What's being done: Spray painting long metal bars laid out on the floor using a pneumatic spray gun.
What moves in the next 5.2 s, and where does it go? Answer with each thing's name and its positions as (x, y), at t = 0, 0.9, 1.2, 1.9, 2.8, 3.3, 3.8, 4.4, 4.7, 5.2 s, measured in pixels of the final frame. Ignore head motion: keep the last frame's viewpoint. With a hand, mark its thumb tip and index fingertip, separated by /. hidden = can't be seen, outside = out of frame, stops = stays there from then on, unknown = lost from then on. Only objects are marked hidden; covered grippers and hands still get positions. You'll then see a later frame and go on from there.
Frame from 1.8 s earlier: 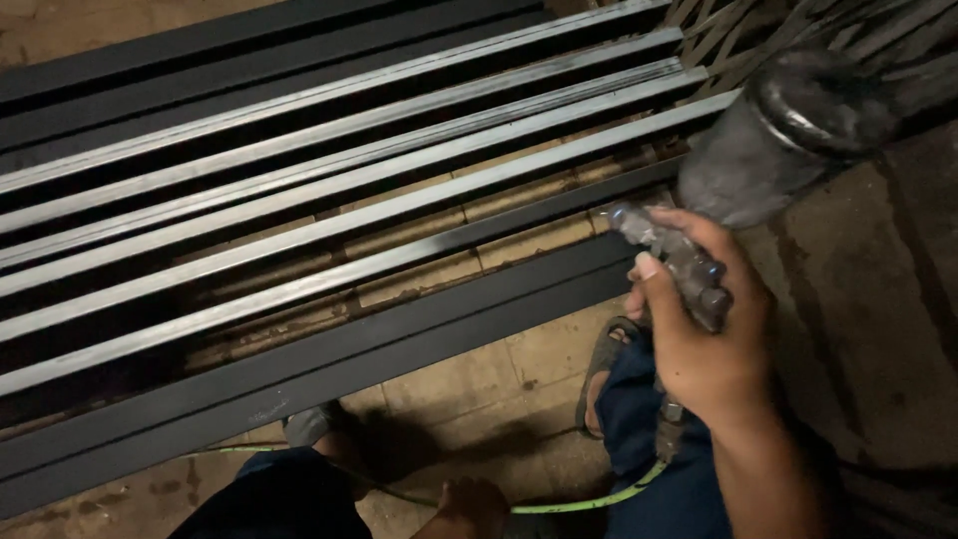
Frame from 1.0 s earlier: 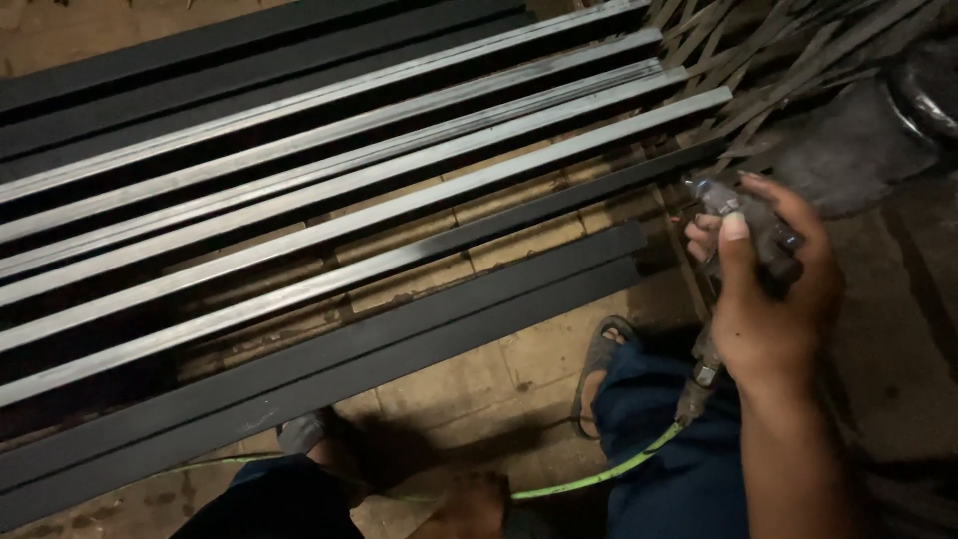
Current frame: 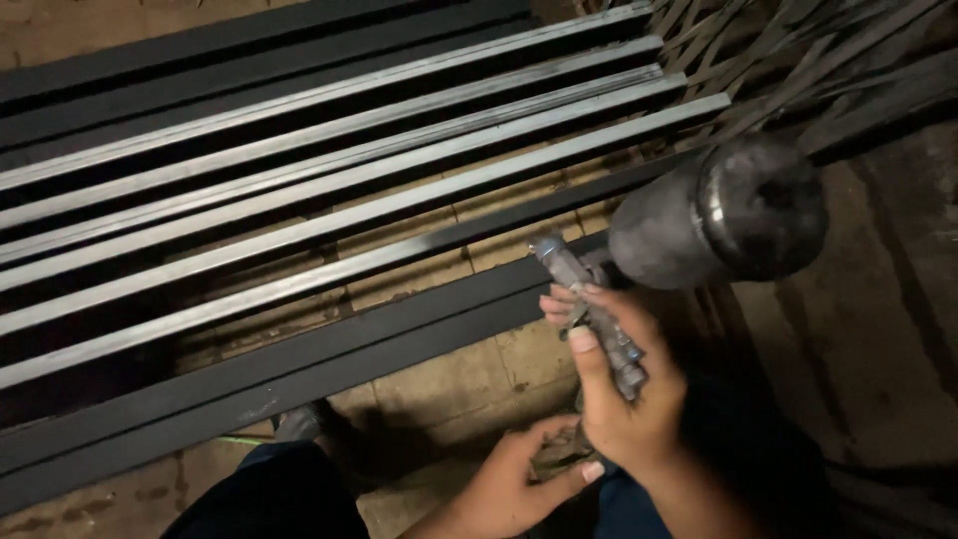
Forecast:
metal spray gun with paint cup: (591, 296) (526, 309) (524, 302) (548, 309) (568, 301) (662, 256) (669, 205) (621, 222) (566, 231) (502, 253)
green air hose: (516, 467) (426, 471) (418, 469) (520, 479) (489, 468) (556, 430) (538, 437) (529, 441) (527, 441) (526, 452)
left hand: (591, 466)/(593, 423) (557, 442)/(557, 394) (550, 433)/(548, 380) (514, 400)/(498, 367) (658, 323)/(563, 187) (511, 430)/(488, 356) unknown
right hand: (582, 336)/(583, 295) (501, 364)/(514, 309) (496, 370)/(533, 310) (523, 344)/(522, 324) (516, 402)/(505, 357) (618, 295)/(602, 268) (625, 239)/(605, 206) (597, 256)/(568, 236) (547, 272)/(523, 247) (487, 288)/(493, 309)

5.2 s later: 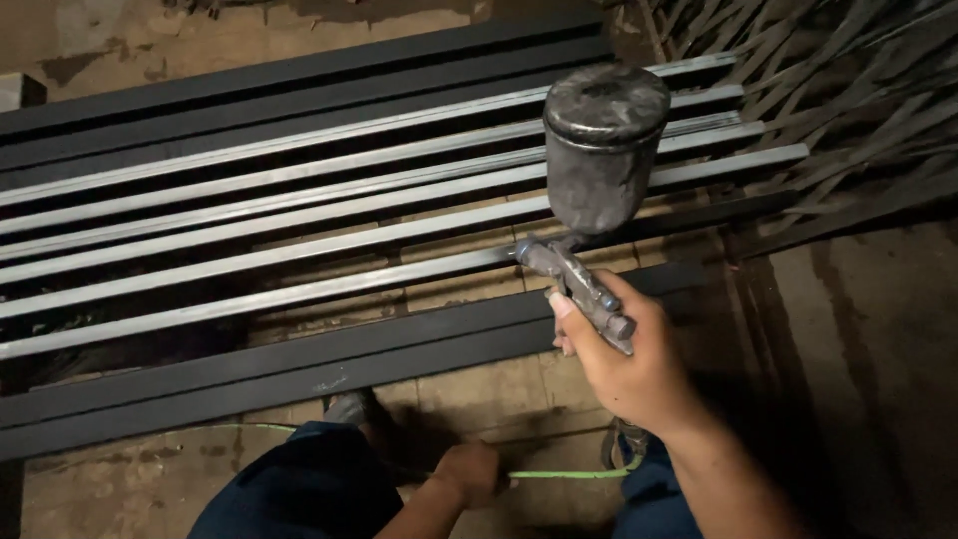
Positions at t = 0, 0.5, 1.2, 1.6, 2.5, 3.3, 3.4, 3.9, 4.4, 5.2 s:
metal spray gun with paint cup: (575, 274) (628, 260) (633, 269) (600, 278) (658, 258) (745, 242) (758, 240) (841, 229) (915, 202) (907, 206)
green air hose: (561, 475) (571, 481) (578, 489) (572, 485) (580, 484) (592, 481) (591, 482) (604, 474) (625, 455) (620, 462)
right hand: (557, 303)/(560, 324) (603, 284)/(601, 304) (612, 295)/(609, 311) (582, 307)/(573, 310) (626, 277)/(623, 300) (711, 255)/(706, 297) (722, 253)/(717, 293) (802, 238)/(783, 280) (869, 206)/(848, 241) (863, 209)/(853, 226)

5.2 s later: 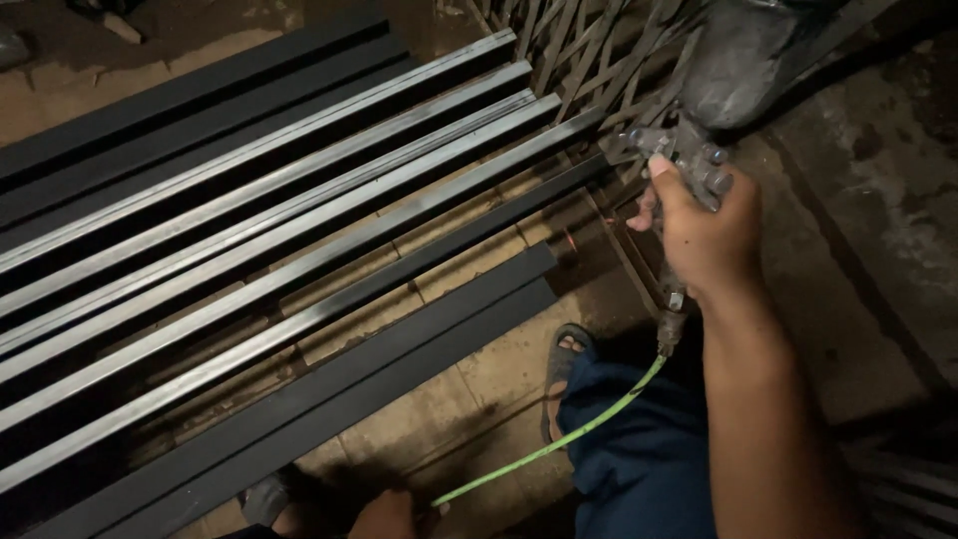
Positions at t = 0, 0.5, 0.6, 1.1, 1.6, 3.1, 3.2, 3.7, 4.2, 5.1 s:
metal spray gun with paint cup: (692, 151) (676, 150) (677, 146) (695, 133) (664, 152) (659, 171) (651, 173) (614, 196) (560, 221) (467, 277)
green air hose: (551, 448) (555, 451) (555, 446) (553, 439) (557, 453) (563, 464) (563, 466) (557, 475) (547, 483) (528, 489)
left hand: (451, 509)/(409, 529) (453, 507)/(410, 532) (452, 508)/(411, 526) (454, 504)/(420, 528) (455, 513)/(416, 532) (455, 514)/(433, 531) (454, 515)/(438, 526) (455, 520)/outside (443, 527)/(428, 533) (435, 532)/(416, 536)
right hand: (658, 163)/(656, 181) (646, 169)/(669, 171) (645, 164)/(653, 180) (661, 150)/(675, 159) (634, 166)/(638, 191) (626, 184)/(630, 226) (620, 188)/(624, 228) (585, 215)/(591, 252) (535, 247)/(544, 273) (450, 312)/(456, 327)

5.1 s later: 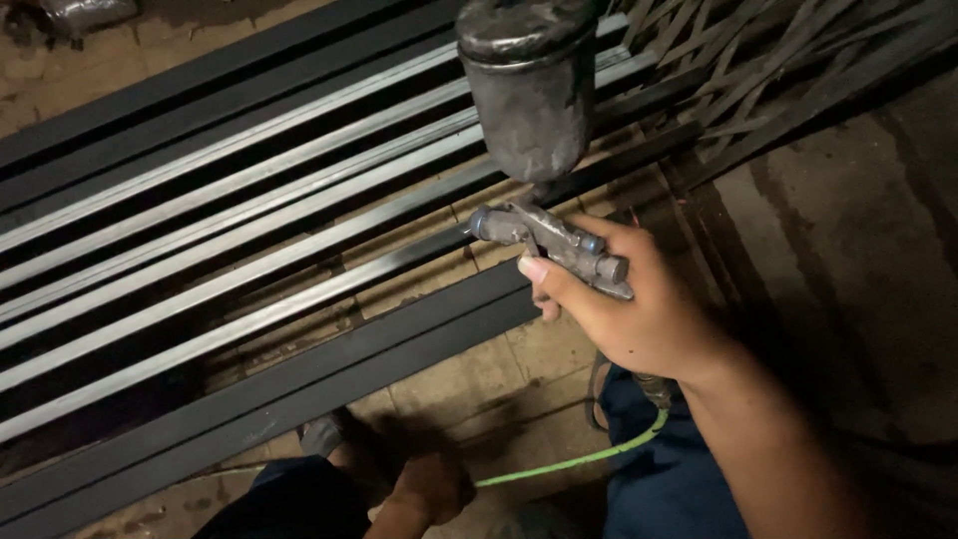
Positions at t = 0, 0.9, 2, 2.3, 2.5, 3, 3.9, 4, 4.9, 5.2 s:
metal spray gun with paint cup: (548, 232) (606, 201) (725, 142) (758, 127) (780, 121) (819, 106) (775, 128) (764, 131) (823, 114) (796, 121)
green air hose: (569, 463) (577, 464) (600, 442) (603, 433) (604, 429) (607, 414) (609, 432) (608, 433) (614, 423) (620, 435)
left hand: (474, 488)/(456, 490) (473, 488)/(459, 496) (483, 479)/(469, 483) (489, 477)/(463, 486) (492, 473)/(459, 492) (490, 470)/(459, 491) (490, 479)/(458, 492) (485, 480)/(466, 486) (496, 471)/(465, 490) (497, 472)/(476, 483)
right hand: (528, 266)/(532, 283) (580, 229)/(582, 244) (689, 161)/(690, 190) (722, 145)/(723, 171) (739, 139)/(750, 148) (776, 123)/(817, 121) (727, 145)/(713, 167) (717, 151)/(705, 166) (774, 122)/(776, 136) (750, 129)/(755, 148)

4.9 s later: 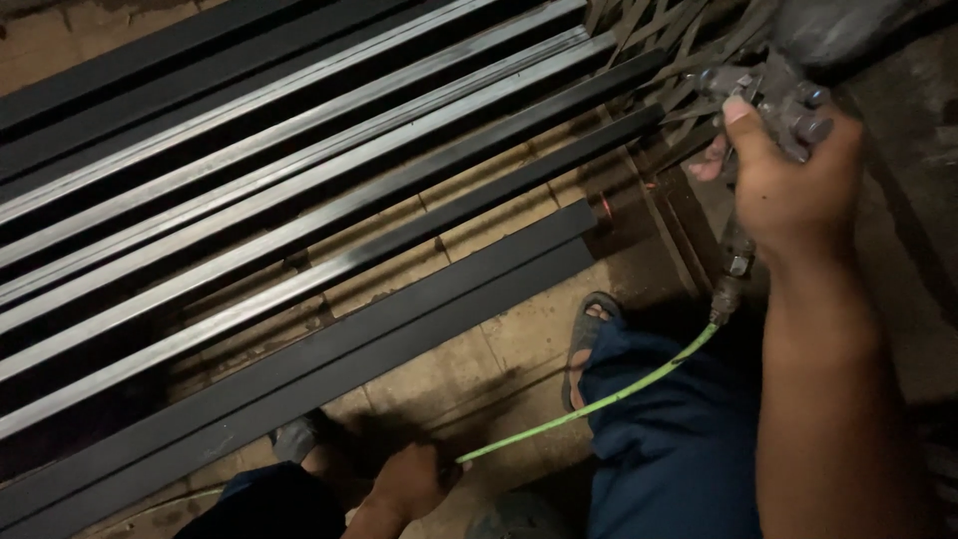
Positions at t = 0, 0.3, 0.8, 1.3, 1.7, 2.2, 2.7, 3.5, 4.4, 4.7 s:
metal spray gun with paint cup: (778, 93) (752, 101) (710, 119) (682, 129) (662, 139) (625, 146) (592, 154) (526, 182) (446, 224) (422, 238)
green air hose: (588, 409) (594, 420) (594, 430) (590, 436) (589, 438) (583, 442) (574, 445) (559, 448) (543, 456) (533, 453)
left hand: (472, 465)/(442, 486) (473, 465)/(453, 477) (468, 472)/(439, 484) (466, 477)/(452, 482) (465, 478)/(442, 486) (458, 478)/(453, 481) (451, 480)/(447, 483) (443, 480)/(441, 490) (430, 484)/(420, 502) (425, 486)/(422, 494)
right hand: (731, 103)/(733, 117) (708, 110)/(713, 130) (668, 133)/(667, 161) (644, 148)/(647, 185) (627, 156)/(628, 190) (594, 171)/(596, 199) (562, 179)/(570, 226) (502, 212)/(522, 256) (430, 256)/(433, 270) (406, 272)/(416, 287)

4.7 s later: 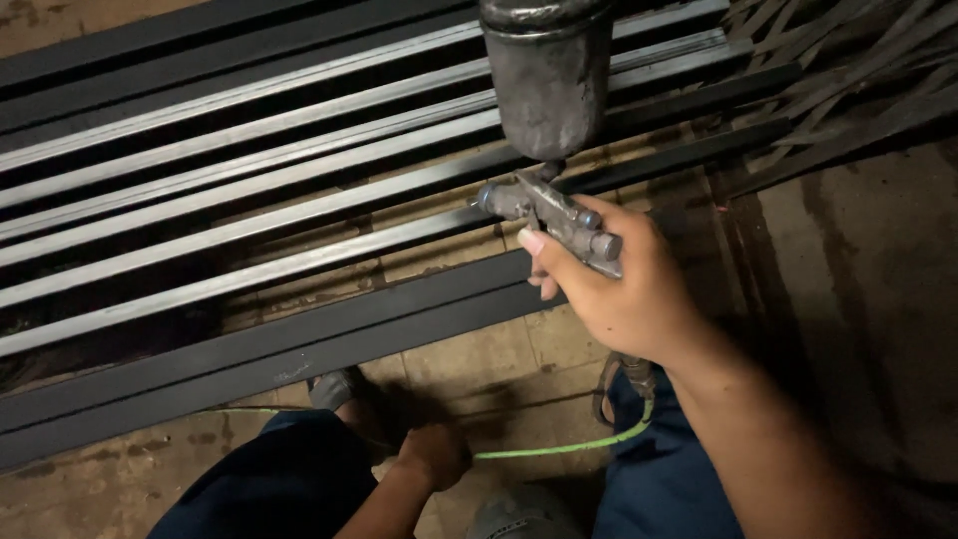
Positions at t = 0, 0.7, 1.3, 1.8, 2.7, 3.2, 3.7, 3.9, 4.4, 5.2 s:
metal spray gun with paint cup: (551, 207) (601, 187) (645, 175) (724, 152) (915, 107) (784, 145) (724, 157) (705, 161) (648, 177) (556, 187)
green air hose: (566, 449) (572, 449) (577, 446) (591, 438) (616, 403) (607, 444) (604, 453) (602, 455) (594, 457) (571, 454)
left hand: (455, 458)/(450, 466) (457, 458)/(452, 465) (469, 455)/(456, 464) (477, 450)/(457, 458) (482, 446)/(461, 445) (472, 457)/(467, 463) (470, 456)/(453, 465) (467, 455)/(456, 465) (464, 457)/(453, 463) (459, 459)/(457, 446)
right hand: (529, 237)/(533, 254) (573, 212)/(580, 240) (615, 198)/(617, 222) (688, 173)/(688, 221) (859, 123)/(854, 139) (739, 164)/(732, 209) (685, 180)/(685, 230) (668, 187)/(671, 235) (615, 206)/(625, 248) (534, 213)/(517, 220)

